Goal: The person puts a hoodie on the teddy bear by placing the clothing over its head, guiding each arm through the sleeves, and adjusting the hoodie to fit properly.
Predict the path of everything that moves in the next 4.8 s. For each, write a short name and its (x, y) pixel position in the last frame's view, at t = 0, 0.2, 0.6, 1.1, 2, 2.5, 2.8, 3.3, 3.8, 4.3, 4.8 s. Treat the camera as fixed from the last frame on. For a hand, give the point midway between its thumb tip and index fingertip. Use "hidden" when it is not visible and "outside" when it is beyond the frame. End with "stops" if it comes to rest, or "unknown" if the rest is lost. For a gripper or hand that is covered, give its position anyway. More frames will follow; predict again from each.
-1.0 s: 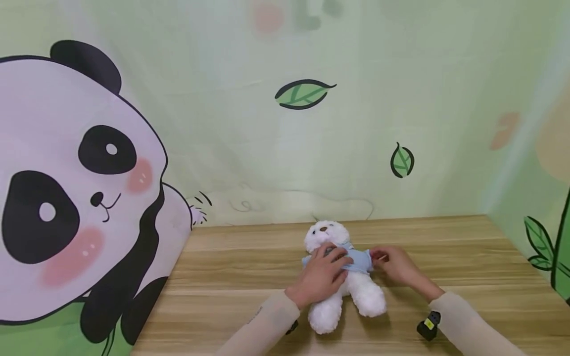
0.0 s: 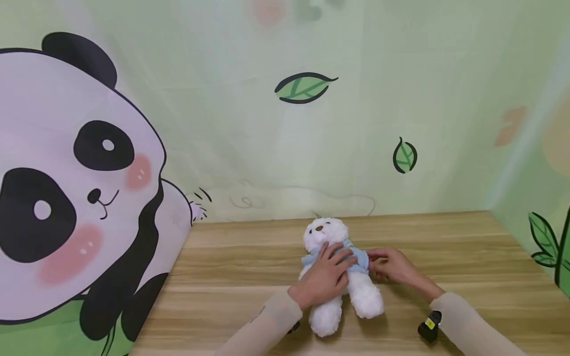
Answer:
left hand: (344, 257) (345, 259) (344, 261) (345, 257) (345, 258) (345, 262) (345, 260) (331, 255) (307, 260) (314, 259) (313, 262)
right hand: (356, 254) (357, 256) (363, 252) (360, 252) (362, 250) (364, 252) (369, 244) (353, 251) (344, 253) (331, 257) (327, 263)

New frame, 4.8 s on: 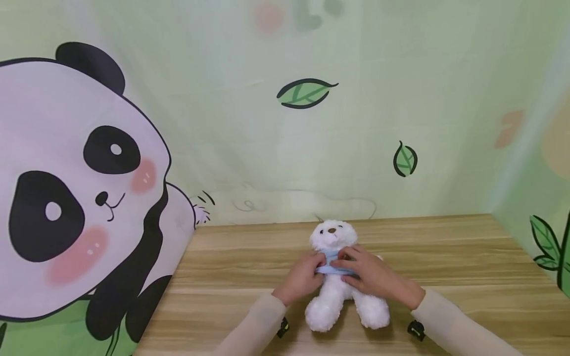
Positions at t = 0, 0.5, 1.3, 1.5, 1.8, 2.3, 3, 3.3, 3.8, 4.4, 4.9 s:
left hand: (315, 265) (316, 266) (316, 262) (315, 263) (312, 265) (304, 259) (308, 256) stops

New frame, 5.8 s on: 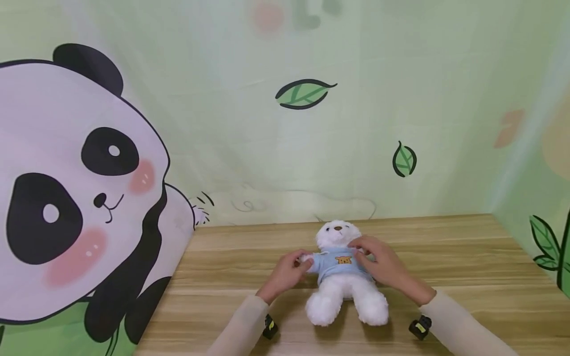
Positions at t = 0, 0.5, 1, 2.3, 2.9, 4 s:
left hand: (307, 252) (305, 255) (298, 256) (320, 255) (322, 259) (325, 280)
right hand: (343, 245) (366, 257) (372, 257) (338, 252) (344, 257) (351, 280)

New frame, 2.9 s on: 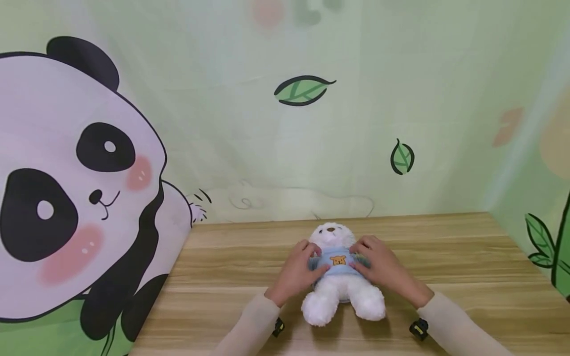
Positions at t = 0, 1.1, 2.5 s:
left hand: (320, 257) (323, 277) (319, 272)
right hand: (342, 254) (348, 278) (357, 273)

